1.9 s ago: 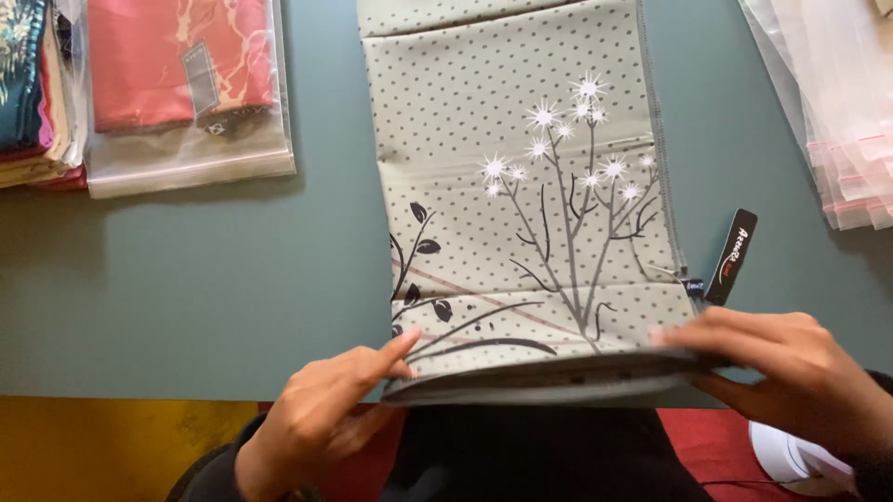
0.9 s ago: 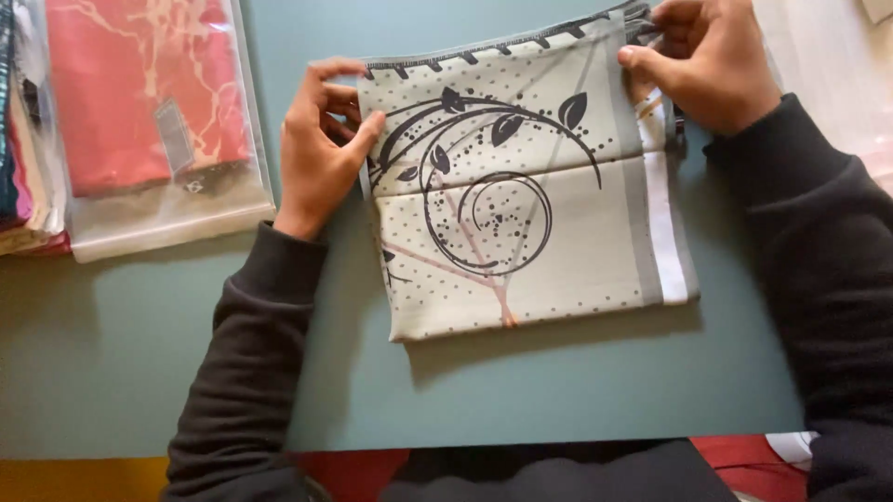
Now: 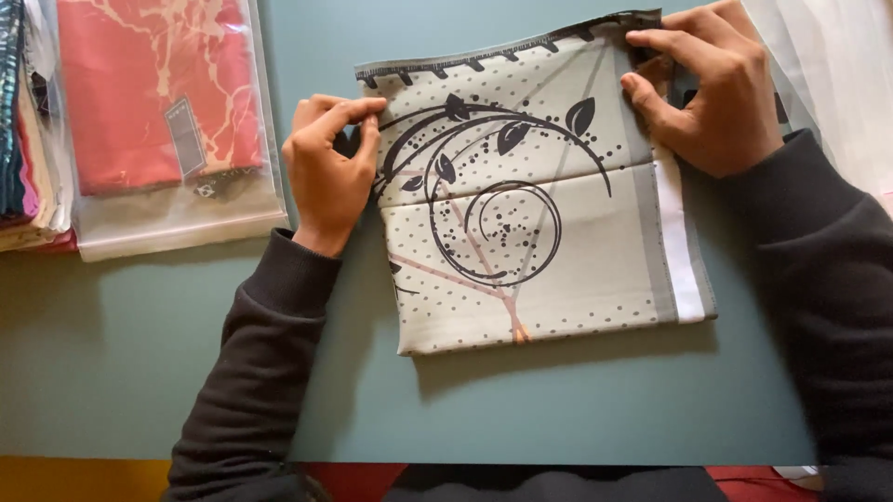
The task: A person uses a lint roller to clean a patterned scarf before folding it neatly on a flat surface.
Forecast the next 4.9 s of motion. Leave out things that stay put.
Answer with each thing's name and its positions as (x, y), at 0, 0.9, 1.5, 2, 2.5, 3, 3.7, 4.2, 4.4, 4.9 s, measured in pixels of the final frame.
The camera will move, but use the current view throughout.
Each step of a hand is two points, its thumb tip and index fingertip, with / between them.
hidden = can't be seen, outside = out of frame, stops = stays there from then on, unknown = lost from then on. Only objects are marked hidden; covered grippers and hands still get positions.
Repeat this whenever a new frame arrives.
grey patterned scarf with tag: (533, 188) (536, 186) (532, 186) (537, 193) (542, 198) (554, 202) (546, 201) stops
lint roller with white handle: hidden hidden hidden hidden hidden (732, 69) (689, 58) (702, 62) (705, 63) (694, 62)
left hand: (368, 117)/(383, 103) (383, 100)/(368, 58) (481, 361)/(477, 228) (469, 383)/(469, 244) (451, 150)/(445, 93) (451, 161)/(450, 99) (448, 168)/(458, 124) (450, 169)/(459, 131) (449, 167)/(456, 140) (445, 167)/(458, 112)
right hand: (627, 73)/(634, 35) (580, 130)/(620, 6) (536, 336)/(526, 196) (543, 353)/(523, 212) unknown

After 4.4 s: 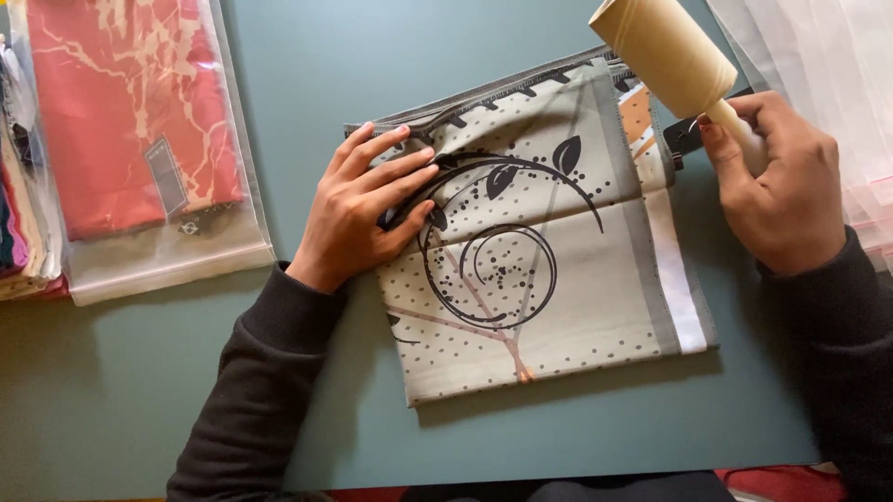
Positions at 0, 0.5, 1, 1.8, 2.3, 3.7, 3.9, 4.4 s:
grey patterned scarf with tag: (533, 226) (533, 226) (533, 226) (533, 226) (533, 226) (497, 156) (452, 38) (509, 157)
lint roller with white handle: (681, 72) (670, 73) (587, 156) (614, 267) (694, 65) hidden hidden (688, 121)
left hand: (434, 197)/(438, 171) (430, 197)/(438, 143) (440, 204)/(438, 132) (441, 203)/(439, 132) (390, 149)/(341, 99) (289, 106)/(280, 87) (133, 96)/(174, 118) (410, 315)/(414, 292)
right hand: (709, 124)/(722, 123) (709, 131)/(717, 112) (644, 188)/(672, 165) (673, 201)/(702, 204) (685, 137)/(735, 130) (643, 30)/(650, 1) (738, 56)/(758, 27) (719, 211)/(718, 194)

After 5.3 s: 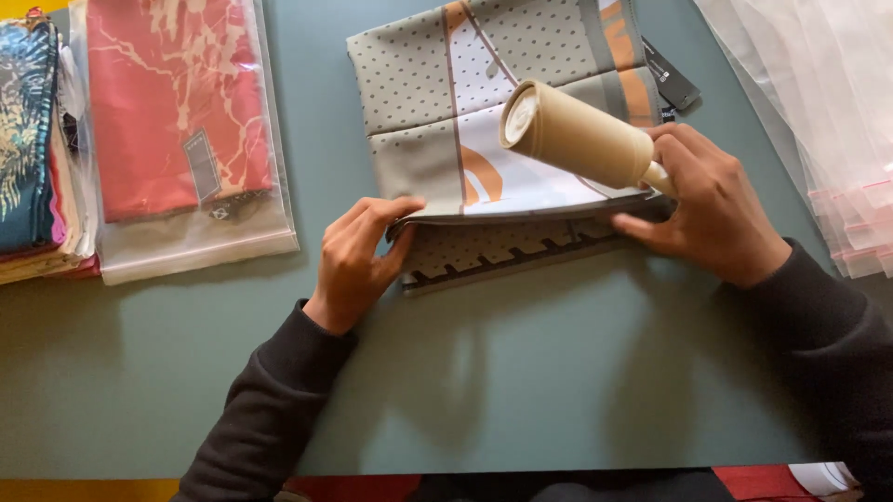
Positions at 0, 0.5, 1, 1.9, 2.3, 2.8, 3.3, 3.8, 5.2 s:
lint roller with white handle: (593, 144) (762, 96) (635, 195) (651, 155) (593, 253) (589, 216) (586, 226) (586, 224) (567, 227)
left hand: (410, 216)/(417, 205) (403, 224)/(414, 222) (420, 271)/(425, 275) (446, 267)/(442, 249) (446, 272)/(444, 250) (448, 274)/(448, 246) (458, 289)/(463, 252) (450, 270)/(461, 253) (459, 282)/(455, 268)
right hand: (622, 207)/(647, 160) (690, 177)/(723, 190) (673, 237)/(681, 217) (717, 197)/(715, 175) (664, 249)/(653, 229) (662, 235)/(657, 217) (657, 237)/(648, 217) (672, 236)/(647, 215) (645, 240)/(642, 216)

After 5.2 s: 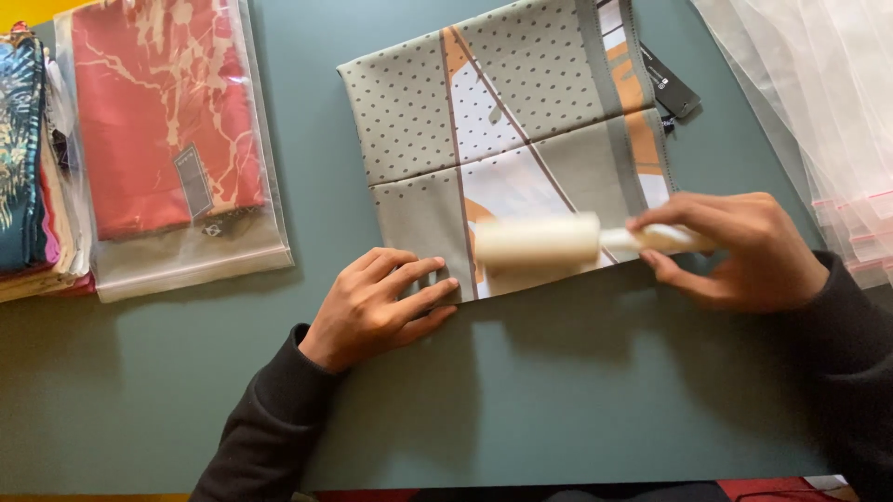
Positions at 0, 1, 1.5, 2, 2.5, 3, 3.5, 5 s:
grey patterned scarf with tag: (511, 151) (544, 217) (583, 268) (585, 265) (585, 265) (585, 265) (585, 265) (531, 209)
lint roller with white handle: (564, 241) (582, 191) (583, 197) (587, 122) (476, 254) (496, 356) (513, 284) (545, 209)
left hand: (454, 299)/(449, 286) (491, 324)/(493, 273) (536, 419)/(529, 312) (503, 344)/(509, 323) (349, 331)/(367, 250) (477, 305)/(489, 235) (470, 291)/(490, 232) (442, 284)/(437, 206)
right hand: (644, 255)/(640, 231) (658, 236)/(667, 190) (676, 220)/(669, 196) (671, 187)/(661, 144) (572, 311)/(547, 274) (613, 345)/(591, 319) (615, 302)/(609, 271) (639, 240)/(642, 225)

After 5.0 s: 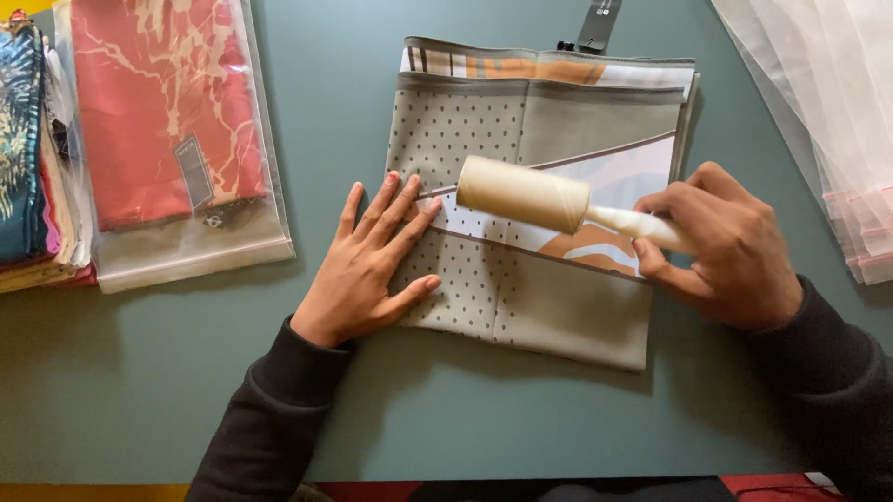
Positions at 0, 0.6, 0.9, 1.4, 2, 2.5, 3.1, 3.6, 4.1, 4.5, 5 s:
grey patterned scarf with tag: (533, 202) (528, 198) (518, 196) (515, 195) (518, 194) (513, 195) (496, 169) stops
lint roller with white handle: (547, 202) (537, 235) (542, 209) (532, 216) (529, 205) (533, 214) (509, 209) (491, 271) (512, 319) (539, 255) (598, 258)
left hand: (443, 278)/(438, 199) (451, 300)/(437, 205) (446, 279)/(434, 219) (420, 236)/(399, 160) (432, 173)/(429, 107) (429, 176)/(428, 112) (406, 149)/(408, 105) (408, 154)/(413, 118) stops
right hand: (642, 234)/(645, 218) (627, 252)/(633, 233) (634, 240)/(635, 225) (615, 249)/(625, 232) (618, 244)/(622, 227) (626, 248)/(625, 226) (596, 253)/(588, 222) (590, 273)/(558, 255) (590, 303)/(578, 280) (619, 244)/(629, 241) (680, 191)/(706, 219)

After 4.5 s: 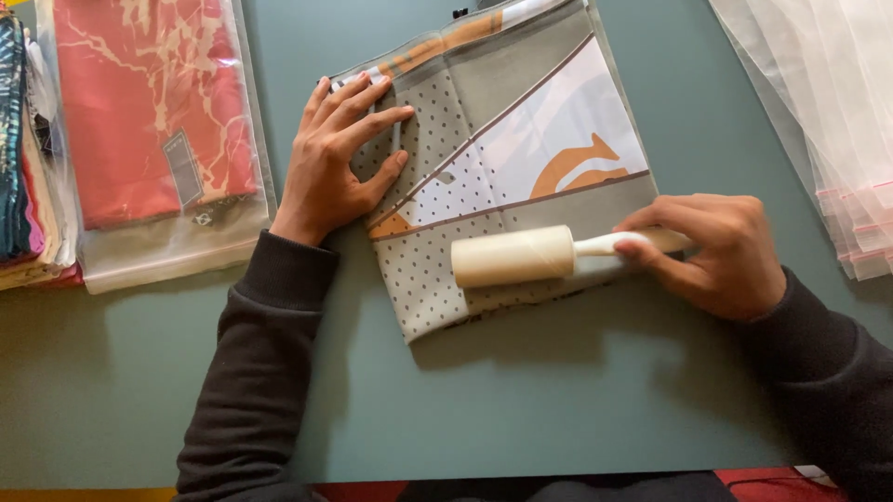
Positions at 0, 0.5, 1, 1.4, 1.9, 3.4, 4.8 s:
lint roller with white handle: (537, 252) (596, 255) (654, 268) (645, 244) (598, 209) (567, 135) (581, 155)
left hand: (403, 150)/(409, 114) (404, 150)/(410, 113) (404, 150)/(409, 113) (403, 151)/(408, 114) (403, 151)/(408, 114) (418, 159)/(379, 68) (570, 396)/(607, 285)
right hand: (618, 241)/(628, 238) (678, 188)/(703, 216) (715, 172)/(760, 210) (729, 165)/(766, 210) (684, 202)/(697, 204) (673, 187)/(653, 142) (681, 201)/(665, 166)

